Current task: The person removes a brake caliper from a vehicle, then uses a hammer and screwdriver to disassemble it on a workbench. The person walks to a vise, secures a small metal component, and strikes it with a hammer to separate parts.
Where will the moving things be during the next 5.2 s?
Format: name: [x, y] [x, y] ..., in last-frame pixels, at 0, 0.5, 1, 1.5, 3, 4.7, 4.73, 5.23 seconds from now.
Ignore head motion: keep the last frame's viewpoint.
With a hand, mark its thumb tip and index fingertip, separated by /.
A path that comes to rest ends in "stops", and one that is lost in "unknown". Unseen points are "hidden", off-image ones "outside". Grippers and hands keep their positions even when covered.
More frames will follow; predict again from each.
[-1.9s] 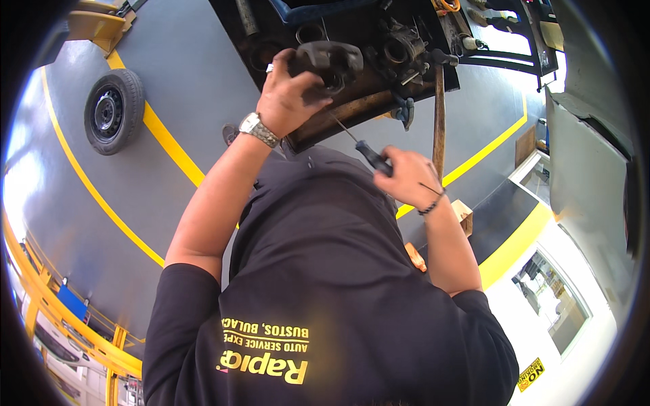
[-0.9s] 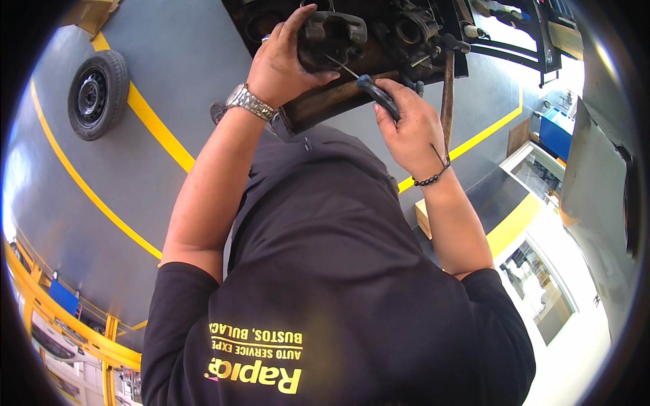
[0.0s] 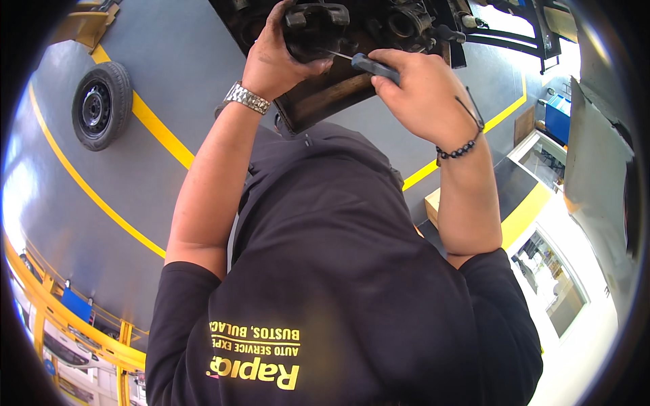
dark brake caliper housing: [315, 28] [313, 27] [328, 45] [327, 49] [332, 67] [323, 59] [323, 59] [319, 55]
black and blue handled screwdriver: [362, 63] [348, 62] [350, 86] [347, 86] [326, 93] [342, 82] [341, 81] [338, 75]
left hand: [330, 67]/outside [329, 63]/outside [336, 76]/[308, 22] [360, 25]/[322, 7] [360, 62]/[349, 30] [352, 48]/[341, 21] [352, 49]/[340, 21] [349, 45]/[340, 27]
right hand: [378, 75]/[377, 53] [363, 83]/[362, 61] [353, 102]/[355, 78] [348, 97]/[354, 96] [328, 98]/[326, 111] [350, 90]/[354, 96] [351, 91]/[354, 96] [344, 105]/[341, 100]

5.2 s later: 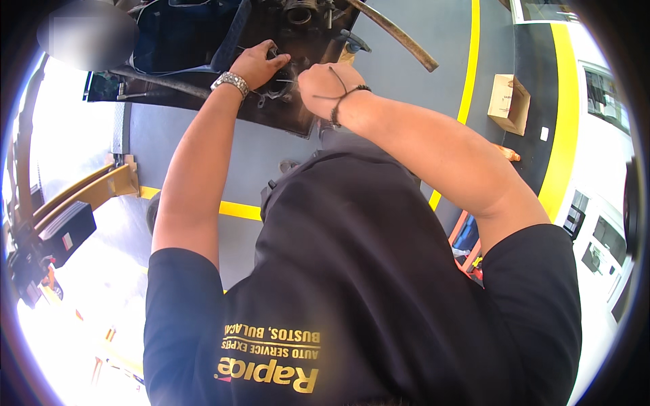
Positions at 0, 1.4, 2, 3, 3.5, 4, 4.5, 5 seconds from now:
dark brake caliper housing: [277, 80] [279, 81] [276, 82] [263, 91] [281, 78] [279, 88] [283, 89] [288, 89]
black and blue handled screwdriver: [295, 82] [306, 86] [335, 80] [284, 69] [305, 61] [323, 73] [301, 76] [307, 76]
left hand: [287, 57]/[273, 52] [281, 57]/[268, 49] [257, 86]/[247, 61] [217, 88]/[204, 80] [277, 76]/[262, 75] [266, 97]/[258, 72] [269, 83]/[255, 67] [256, 82]/[266, 80]
right hand: [316, 96]/[315, 94] [311, 97]/[326, 97] [338, 89]/[349, 83] [280, 89]/[297, 67] [303, 77]/[314, 63] [346, 74]/[333, 61] [311, 68]/[314, 64] [318, 67]/[322, 63]

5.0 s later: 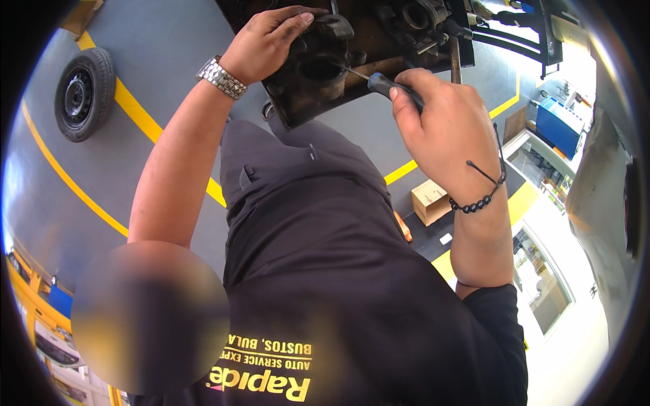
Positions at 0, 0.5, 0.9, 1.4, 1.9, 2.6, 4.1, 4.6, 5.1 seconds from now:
dark brake caliper housing: [321, 59] [325, 64] [324, 62] [328, 63] [326, 66] [326, 66] [329, 60] [307, 58] [307, 58]
black and blue handled screwdriver: [379, 83] [375, 87] [289, 128] [336, 36] [445, 71] hidden [509, 169] [556, 133] [482, 113]
left hand: [307, 22]/[312, 28] [314, 34]/[326, 24] [313, 31]/[330, 18] [323, 58]/[321, 30] [303, 72]/[327, 31] [301, 64]/[309, 61] [311, 63]/[315, 53] [280, 25]/[278, 21] outside
right hand: [404, 93]/[404, 90] [381, 36]/[385, 34] [336, 41]/[345, 40] outside outside/[389, 6] [369, 95]/[370, 91] [439, 54]/[430, 62] [404, 65]/[397, 68] [402, 126]/[399, 115]

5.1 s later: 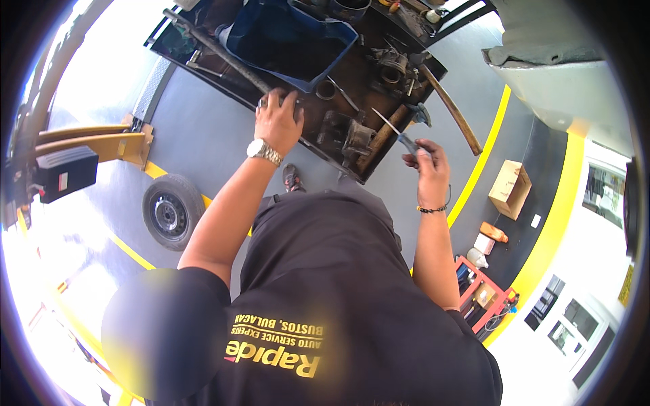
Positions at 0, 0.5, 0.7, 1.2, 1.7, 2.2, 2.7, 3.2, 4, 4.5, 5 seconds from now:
black and blue handled screwdriver: [403, 139] [383, 120] [393, 119] [393, 129] stops
cylindrical metal caliper piston: [325, 89] [325, 89] [325, 89] [325, 89] [325, 89] [323, 91] [366, 135] [361, 146] [357, 143] [359, 144] [362, 146]
brake caliper with bracket and rusty piston: [394, 71] [394, 71] [394, 71] [391, 66] [386, 64] [393, 69] [393, 69] [393, 69] [387, 65] [386, 62] [394, 94]
left hand: [302, 110]/[295, 100] [323, 144]/[315, 145] [333, 143]/[324, 144] [343, 146]/[335, 139] [345, 119]/[316, 118] [342, 140]/[330, 137] [338, 143]/[322, 140] [342, 146]/[327, 141] [342, 147]/[315, 148] [343, 149]/[323, 149] [350, 144]/[328, 122]
right hand: [423, 150]/[419, 144] [377, 130]/[379, 121] [386, 130]/[387, 122] [389, 75]/[385, 42] [385, 70]/[378, 45] [330, 101]/[324, 94] [375, 143]/[373, 137] [369, 153]/[362, 149] [388, 73]/[393, 40] [387, 65]/[376, 40] [404, 90]/[385, 57]

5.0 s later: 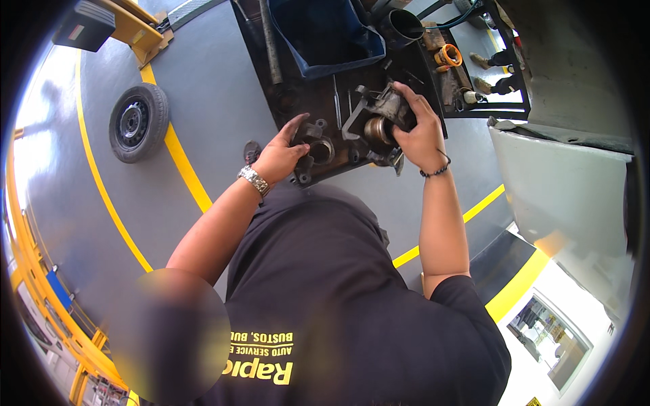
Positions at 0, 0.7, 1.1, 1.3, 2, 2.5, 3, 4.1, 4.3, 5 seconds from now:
dark brake caliper housing: [313, 148] [301, 155] [307, 149] [306, 150] [306, 152] [303, 165] [306, 162] [203, 203] [162, 232] [96, 275]
brake caliper with bracket and rusty piston: [381, 120] [340, 152] [348, 179] [346, 172] [352, 138] [318, 140] [294, 126] [162, 222] [139, 255] [92, 293]
wooden-handled hammer: [429, 162] [429, 162] [429, 162] [429, 162] [429, 162] [429, 162] [429, 162] [379, 166] [232, 148] [68, 129]
left hand: [312, 144]/[306, 115] [304, 139]/[310, 131] [302, 121]/[306, 127] [292, 117]/[299, 124] [311, 131]/[305, 122] [300, 152]/[302, 120] [288, 156]/[299, 138] [168, 247]/[176, 211] [152, 271]/[150, 240] [96, 293]/[94, 281]
right hand: [394, 124]/[395, 83] [358, 146]/[330, 90] [363, 171]/[330, 97] [366, 168]/[338, 103] [361, 139]/[364, 96] [321, 143]/[320, 103] [298, 141]/[290, 97] [367, 188]/[374, 188] [258, 173]/[266, 165] [215, 177]/[224, 168]

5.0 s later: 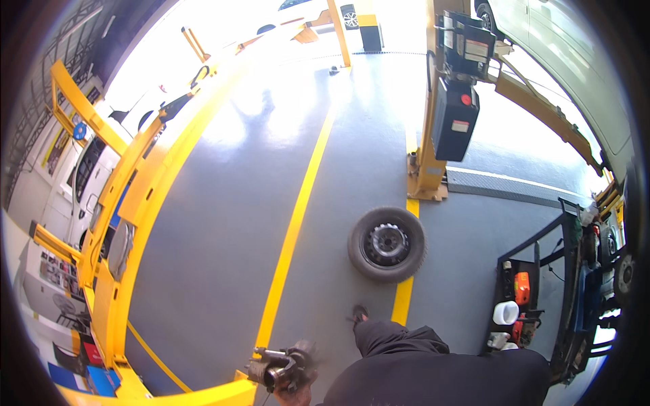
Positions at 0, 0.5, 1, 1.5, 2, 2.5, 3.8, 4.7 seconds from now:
dark brake caliper housing: [300, 360] [251, 251] [259, 135] [298, 78] [329, 51] [353, 35] [352, 25] [309, 25]
brake caliper with bracket and rusty piston: [271, 369] [225, 258] [242, 135] [285, 77] [320, 50] [346, 34] [348, 25] [305, 25]
wooden-handled hammer: [441, 223] [341, 148] [378, 199] [365, 106] [383, 95] [393, 62] [394, 29] hidden
left hand: [280, 375]/[283, 359] [234, 259]/[241, 251] [240, 135]/[251, 135] [284, 77]/[291, 77] [320, 50]/[325, 52] [346, 34]/[350, 36] [349, 25]/[350, 25] [308, 24]/[307, 26]
right hand: [472, 363]/[477, 358] [351, 168]/[358, 168] [380, 215]/[386, 221] [370, 120]/[374, 124] [386, 106]/[391, 109] [396, 70]/[399, 73] [396, 32]/[398, 33] [346, 31]/[348, 31]

